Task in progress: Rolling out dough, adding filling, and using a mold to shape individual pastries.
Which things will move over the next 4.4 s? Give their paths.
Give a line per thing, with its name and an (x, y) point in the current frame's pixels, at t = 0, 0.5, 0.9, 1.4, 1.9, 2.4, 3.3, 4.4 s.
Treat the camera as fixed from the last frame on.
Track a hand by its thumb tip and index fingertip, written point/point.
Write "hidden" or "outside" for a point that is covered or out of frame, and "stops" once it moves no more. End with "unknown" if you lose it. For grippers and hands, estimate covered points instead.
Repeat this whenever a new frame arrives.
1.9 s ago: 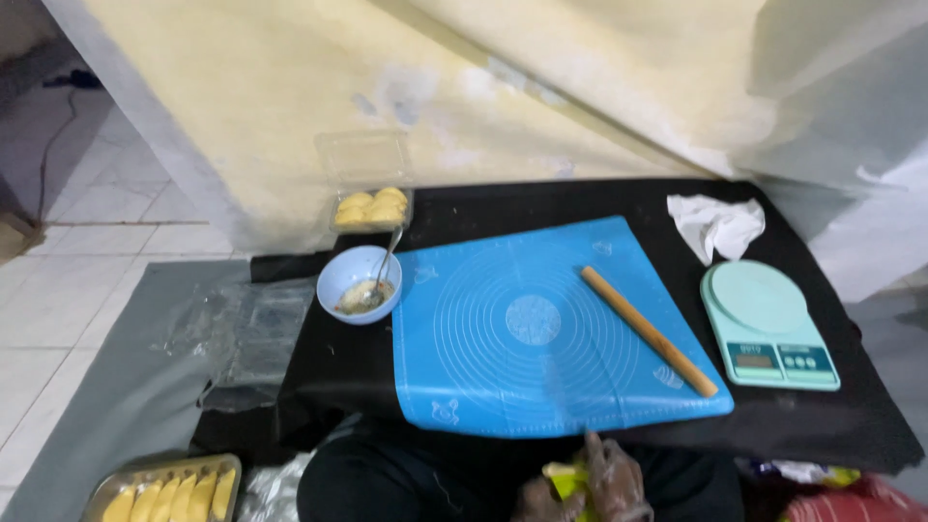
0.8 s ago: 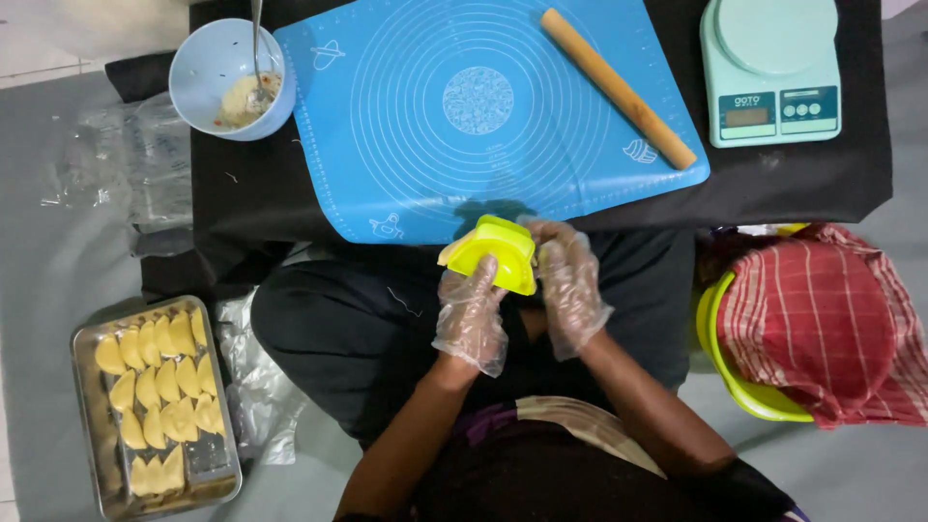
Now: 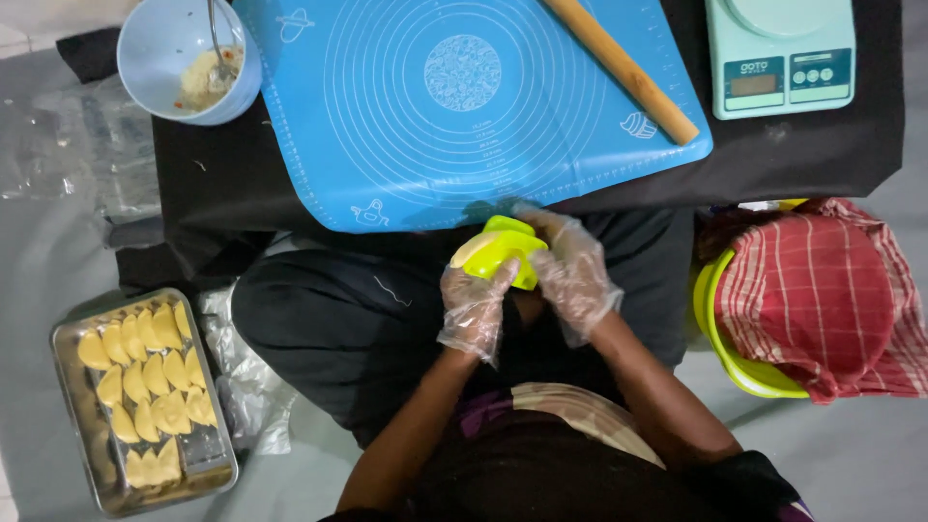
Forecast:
lime green dumpling mold: (503, 252) (525, 288) (528, 298) (519, 300) (530, 312) (526, 317) (483, 292) (474, 286)
half-moon pastry: (471, 249) (511, 273) hidden hidden hidden hidden hidden hidden
small scrap of dough: hidden hidden (517, 278) (517, 289) (532, 288) (561, 289) (551, 306) (519, 300)
left hand: (524, 260)/(494, 241) (550, 296)/(528, 273) (545, 305)/(524, 285) (548, 304)/(515, 297) (550, 324)/(518, 313) (546, 334)/(529, 309) (460, 292)/(463, 270) (459, 289)/(455, 269)
right hand: (525, 246)/(518, 214) (528, 244)/(529, 245) (514, 269)/(517, 235) (543, 289)/(524, 261) (528, 286)/(529, 267) (576, 266)/(573, 262) (529, 320)/(550, 276) (525, 309)/(527, 303)

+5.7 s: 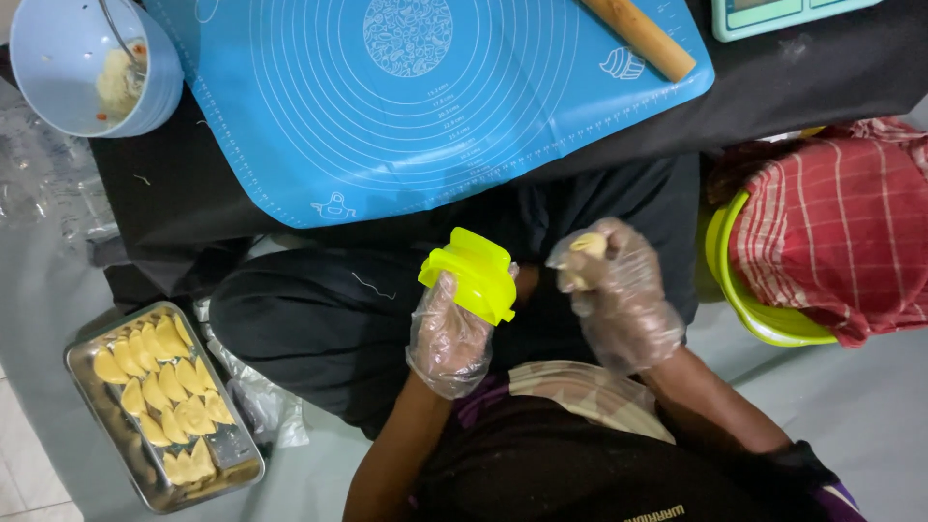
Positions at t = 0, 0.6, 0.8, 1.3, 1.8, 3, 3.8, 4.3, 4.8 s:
lime green dumpling mold: (470, 276) (489, 262) (509, 263) (486, 263) (516, 272) (525, 294) (505, 275) (425, 226) (448, 252)
small scrap of dough: (583, 254) (780, 340) (895, 309) (804, 257) (795, 254) (784, 270) hidden hidden hidden
red checked cloth: (832, 229) (832, 229) (832, 229) (832, 229) (832, 229) (905, 186) (881, 235) stops
left hand: (440, 271)/(457, 254) (469, 263)/(486, 246) (488, 263)/(501, 247) (464, 267)/(482, 255) (503, 273)/(516, 258) (516, 297)/(541, 305) (522, 265)/(502, 249) (380, 323)/(383, 197) (430, 238)/(420, 200)
right hand: (564, 251)/(591, 241) (759, 328)/(763, 329) (853, 302)/(872, 303) (799, 252)/(791, 233) (791, 246)/(793, 235) outside (526, 282)/(531, 250) (461, 238)/(472, 223) (469, 299)/(451, 222)

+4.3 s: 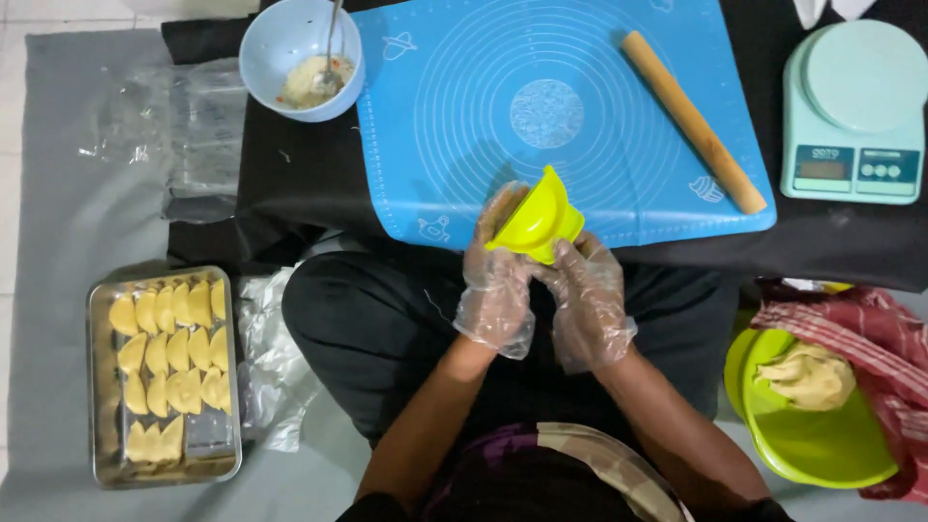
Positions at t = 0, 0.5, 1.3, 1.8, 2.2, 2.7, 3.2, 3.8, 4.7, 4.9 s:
lime green dumpling mold: (538, 220) (537, 252) (520, 266) (520, 265) (508, 264) (421, 308) (365, 335) (321, 353) (310, 370) (307, 371)
half-moon pastry: hidden hidden hidden (510, 278) (503, 287) (409, 336) (322, 373) (282, 390) (264, 411) (264, 407)
left hand: (505, 269)/(508, 191) (528, 236)/(523, 208) (476, 244)/(520, 235) (472, 269)/(512, 253) (441, 274)/(499, 251) (364, 328)/(411, 310) (329, 365)/(372, 358) (303, 402)/(331, 371) (298, 415)/(327, 387) (294, 415)/(322, 384)
right hand: (557, 241)/(562, 236) (540, 296)/(553, 227) (538, 294)/(540, 260) (536, 288)/(534, 259) (537, 232)/(536, 222) (419, 297)/(415, 288) (317, 362)/(302, 350) (286, 384)/(281, 374) (304, 395)/(299, 389) (305, 389)/(296, 386)

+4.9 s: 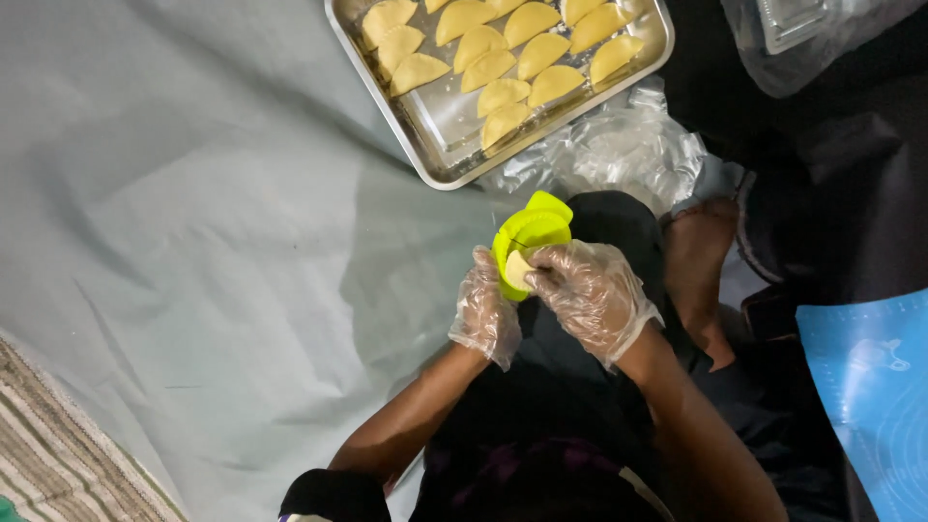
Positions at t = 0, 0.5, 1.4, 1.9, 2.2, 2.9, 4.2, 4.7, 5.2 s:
lime green dumpling mold: (531, 242) (493, 212) (479, 258) (493, 256) (496, 257) (499, 261) outside outside outside
half-moon pastry: (519, 270) (517, 246) (419, 99) (431, 94) (424, 86) (432, 89) hidden hidden hidden
left hand: (477, 255)/(516, 261) (489, 246)/(447, 207) (449, 228)/(465, 241) (460, 235)/(481, 251) (480, 227)/(484, 249) (476, 230)/(495, 249) outside/(780, 497) outside outside
right hand: (528, 273)/(532, 265) (528, 250)/(542, 235) (436, 94)/(446, 99) (449, 100)/(452, 96) (441, 99)/(451, 90) (481, 149)/(471, 125) outside outside outside

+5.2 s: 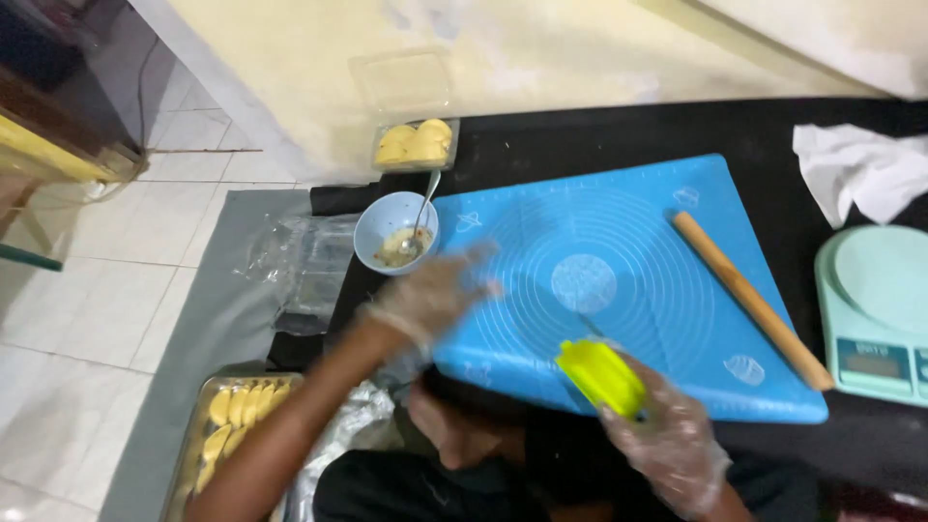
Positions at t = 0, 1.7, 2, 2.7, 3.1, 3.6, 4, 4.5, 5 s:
lime green dumpling mold: (602, 377) (377, 108) (404, 113) hidden hidden hidden hidden hidden hidden
small scrap of dough: outside outside outside outside (806, 521) (803, 519) (855, 491) (882, 490) hidden
clear lidded box of pastries: (415, 144) (373, 129) (400, 125) stops
left hand: (492, 283)/(480, 242) (310, 141)/(332, 130) (352, 207)/(356, 193) (638, 390)/(647, 380) (660, 465)/(673, 451) (650, 485)/(657, 469) (675, 451)/(682, 433) (720, 348)/(733, 314) (727, 475)/(750, 464)
right hand: (608, 411)/(622, 362) (417, 126)/(375, 93) (537, 222)/(515, 181) outside outside/(743, 520) outside (775, 516)/(781, 496) (794, 520)/(793, 517) outside

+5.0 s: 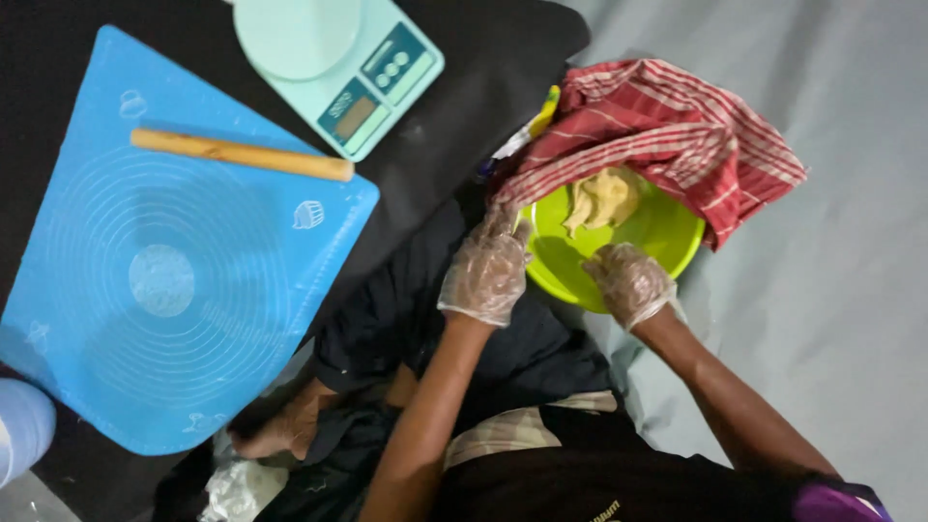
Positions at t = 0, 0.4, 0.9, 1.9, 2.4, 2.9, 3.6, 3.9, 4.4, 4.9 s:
lime green dough bowl: (612, 235) (600, 229) (603, 241) (604, 260) (569, 276) (473, 315) stops
left hand: (521, 252)/(525, 226) (528, 258)/(523, 234) (561, 272)/(546, 247) (571, 304)/(568, 283) (567, 316)/(568, 289) (540, 352)/(545, 329) unknown
right hand: (582, 261)/(593, 261) (584, 248)/(592, 247) (581, 260)/(606, 250) (403, 153)/(381, 116) (412, 151)/(384, 111) (501, 136)/(520, 137) (597, 262)/(582, 239) (588, 259)/(579, 240) (573, 263)/(563, 243) (566, 245)/(557, 221)

